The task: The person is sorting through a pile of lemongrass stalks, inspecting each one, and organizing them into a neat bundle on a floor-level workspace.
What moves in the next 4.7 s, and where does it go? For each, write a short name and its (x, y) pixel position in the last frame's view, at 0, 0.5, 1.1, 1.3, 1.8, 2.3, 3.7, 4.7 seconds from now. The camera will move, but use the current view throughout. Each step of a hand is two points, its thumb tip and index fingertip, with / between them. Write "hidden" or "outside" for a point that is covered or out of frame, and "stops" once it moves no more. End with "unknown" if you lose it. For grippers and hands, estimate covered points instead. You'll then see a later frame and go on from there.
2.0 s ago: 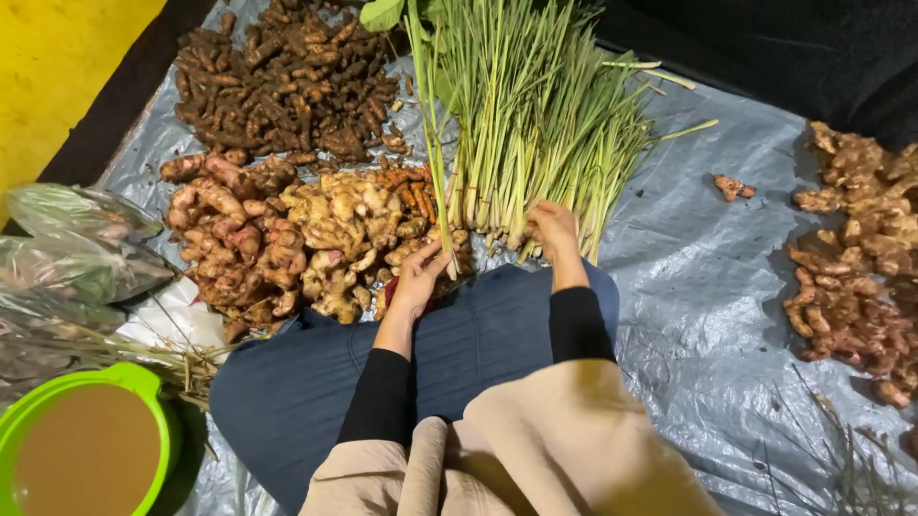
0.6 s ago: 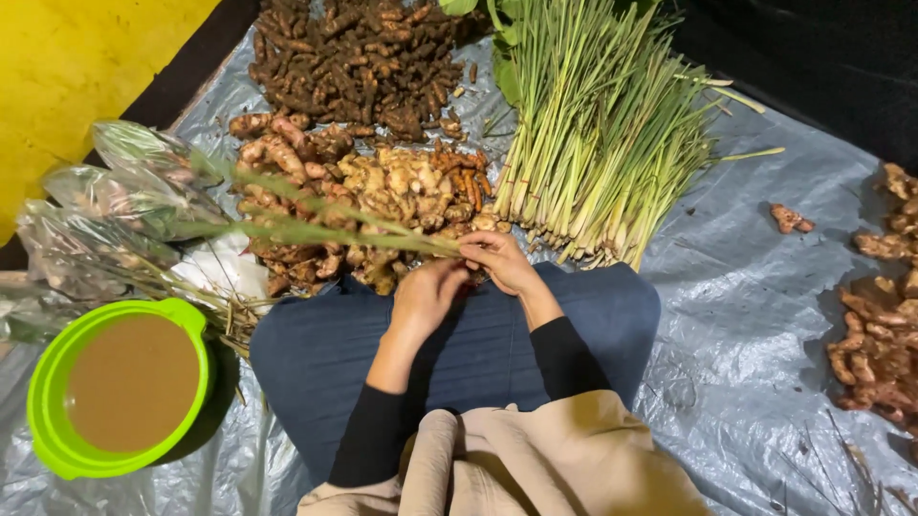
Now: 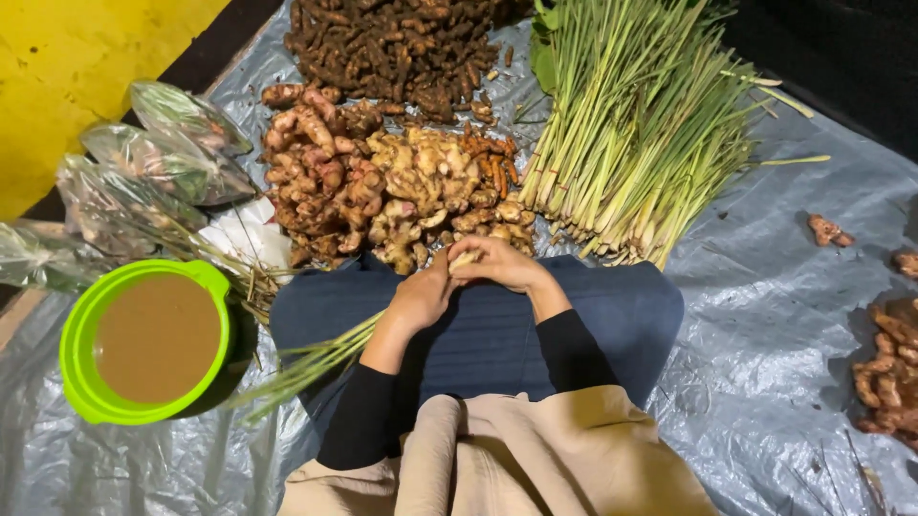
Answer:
small bundle of lemongrass stalks: (351, 343) (402, 356) (409, 351) (410, 343) (423, 337) (427, 334) (432, 332) (383, 310)
left hand: (455, 284)/(443, 255) (466, 273)/(451, 271) (447, 260)/(448, 277) (445, 252)/(444, 268) (457, 242)/(452, 250) (465, 246)/(459, 255) (463, 245)/(459, 248) (475, 245)/(468, 241)
right hand: (457, 274)/(449, 255) (462, 256)/(457, 239) (484, 212)/(492, 208) (482, 212)/(487, 208) (462, 252)/(462, 248) (492, 235)/(488, 239) (489, 231)/(480, 249) (495, 214)/(489, 202)

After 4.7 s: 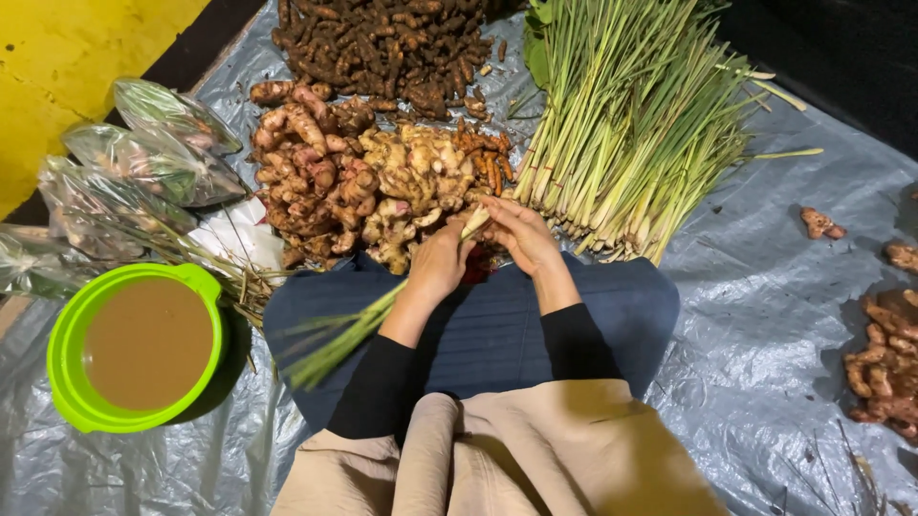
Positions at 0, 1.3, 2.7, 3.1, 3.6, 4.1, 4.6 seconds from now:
small bundle of lemongrass stalks: (380, 308) (413, 115) (596, 89) (595, 83) (599, 94) stops
left hand: (473, 242)/(465, 238) (469, 186)/(461, 168) (486, 217)/(483, 192) (484, 225)/(478, 200) (482, 229)/(477, 204) (484, 231)/(478, 207) (525, 205)/(524, 199)
right hand: (492, 210)/(486, 197) (482, 218)/(490, 194) (541, 183)/(560, 185) (542, 177)/(562, 184) (586, 181)/(590, 183) (588, 188)/(592, 201) (550, 191)/(551, 199)

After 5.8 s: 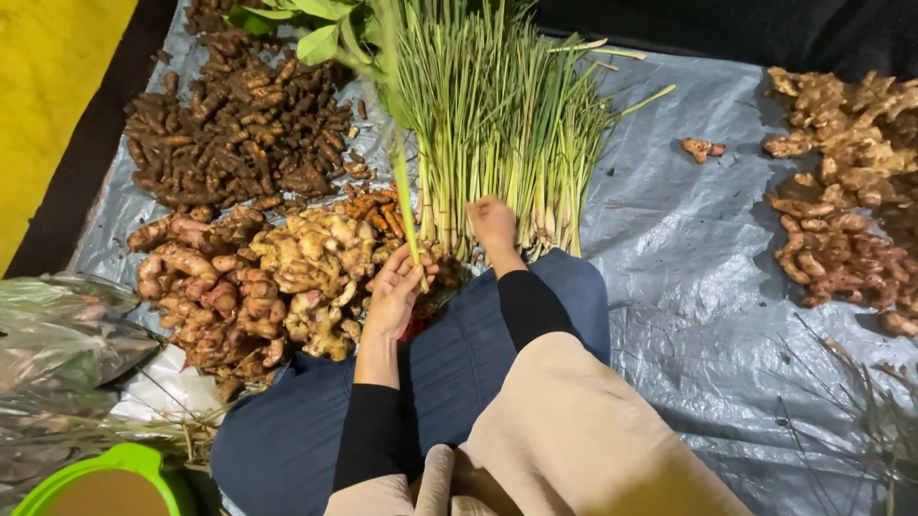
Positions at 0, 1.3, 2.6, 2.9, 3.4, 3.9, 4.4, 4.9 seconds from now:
small bundle of lemongrass stalks: (400, 169) (380, 175) (391, 180) (442, 170) (440, 176) (372, 175) (361, 177) (360, 180)
left hand: (420, 267)/(416, 242) (420, 282)/(411, 260) (406, 274)/(408, 260) (441, 238)/(440, 240) (439, 252)/(433, 245) (388, 257)/(379, 243) (383, 269)/(376, 252) (374, 275)/(377, 256)
right hand: (468, 205)/(478, 207) (492, 215)/(504, 212) (468, 195)/(467, 190) (447, 234)/(450, 228) (521, 160)/(500, 176) (514, 158)/(524, 162) (394, 263)/(394, 248) (384, 264)/(374, 250)

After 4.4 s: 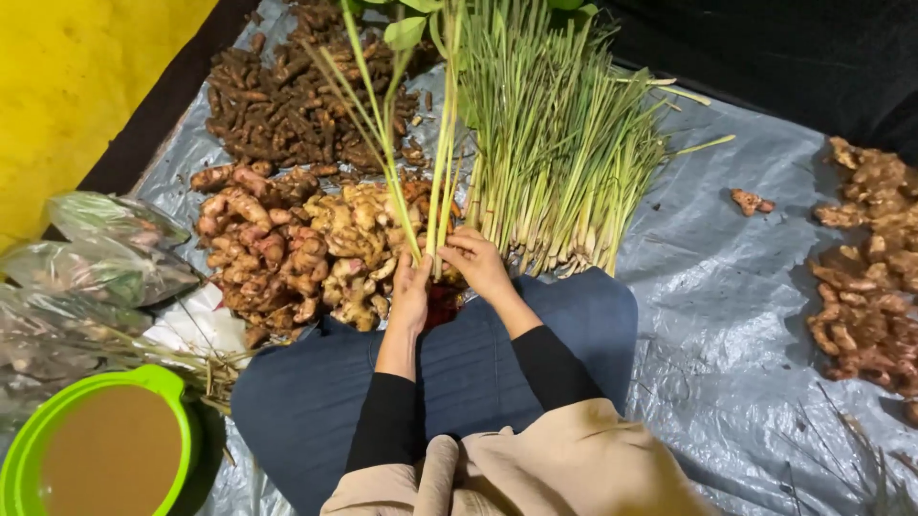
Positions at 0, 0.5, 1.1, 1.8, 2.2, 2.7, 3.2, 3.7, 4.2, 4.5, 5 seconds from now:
small bundle of lemongrass stalks: (427, 165) (426, 167) (392, 178) (310, 261) (341, 395) (381, 364) (361, 358) (350, 371) (363, 370) (380, 371) (379, 375)
left hand: (428, 255)/(424, 238) (419, 259)/(424, 242) (416, 266)/(422, 280) (412, 291)/(413, 275) (373, 279)/(389, 286) (370, 272)/(387, 277) (347, 279)/(356, 279) (333, 291)/(343, 291) (349, 290)/(358, 292) (369, 294)/(379, 296) (372, 299)/(381, 300)
right hand: (440, 252)/(442, 238) (430, 250)/(424, 235) (415, 256)/(407, 258) (395, 282)/(381, 273) (391, 292)/(385, 295) (387, 295)/(375, 290) (446, 241)/(447, 233) (460, 286)/(457, 289) (445, 311)/(440, 300) (445, 326)/(434, 318) (471, 269)/(467, 270)

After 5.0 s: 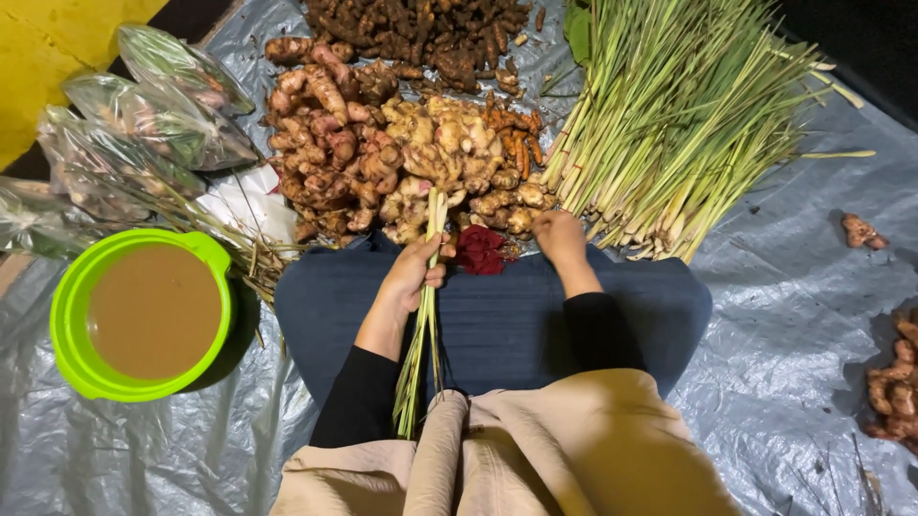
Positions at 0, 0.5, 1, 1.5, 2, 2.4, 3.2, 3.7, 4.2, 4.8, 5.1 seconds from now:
small bundle of lemongrass stalks: (426, 312) (427, 311) (433, 316) (475, 319) (483, 311) (483, 311) (481, 291) (480, 307) (488, 297) (487, 297) (481, 293)
left hand: (438, 234)/(445, 237) (438, 234)/(447, 238) (448, 239)/(456, 243) (496, 244)/(501, 248) (424, 217)/(433, 217) (308, 162)/(317, 173) (278, 155)/(278, 154) (369, 159)/(359, 138) (493, 203)/(493, 186) (497, 201)/(501, 199) (529, 222)/(512, 211)
right hand: (538, 226)/(532, 226) (532, 216)/(533, 212) (501, 203)/(507, 177) (484, 231)/(492, 238) (490, 218)/(496, 222) (491, 227)/(490, 226) (489, 223)/(485, 221) (494, 223)/(484, 214) (505, 221)/(505, 219) (517, 210)/(524, 222) (516, 206)/(528, 221)

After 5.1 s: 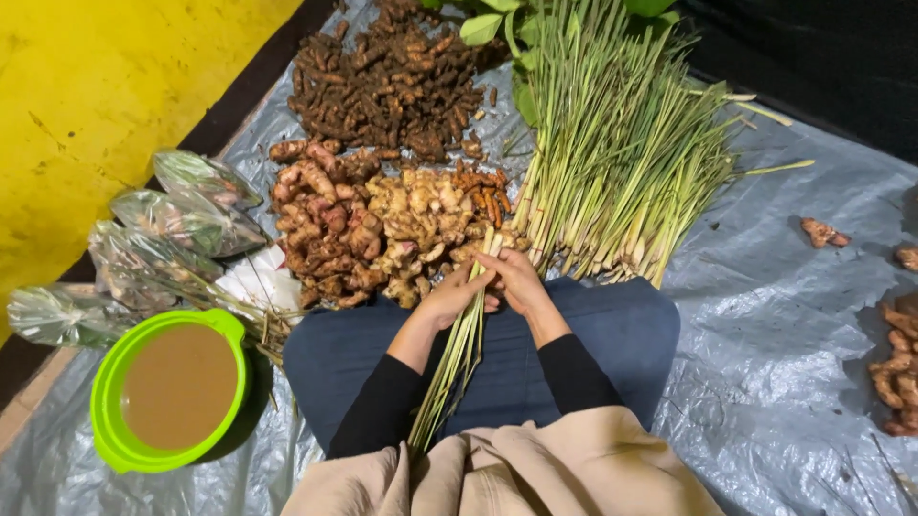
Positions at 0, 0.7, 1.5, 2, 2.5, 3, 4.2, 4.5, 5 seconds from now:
small bundle of lemongrass stalks: (462, 337) (447, 339) (446, 345) (420, 340) (382, 309) (384, 306) (355, 250) (429, 154) (437, 169)
left hand: (495, 267)/(484, 261) (480, 273)/(474, 278) (478, 273)/(473, 287) (472, 257)/(460, 250) (466, 269)/(456, 266) (461, 250)/(457, 242) (467, 266)/(457, 258) (473, 225)/(457, 214) (491, 229)/(502, 237)
right hand: (480, 255)/(493, 266) (488, 268)/(489, 255) (515, 251)/(519, 236) (503, 231)/(509, 226) (471, 262)/(470, 242) (489, 258)/(486, 272) (475, 259)/(470, 249) (507, 244)/(503, 239) (502, 246)/(499, 243)

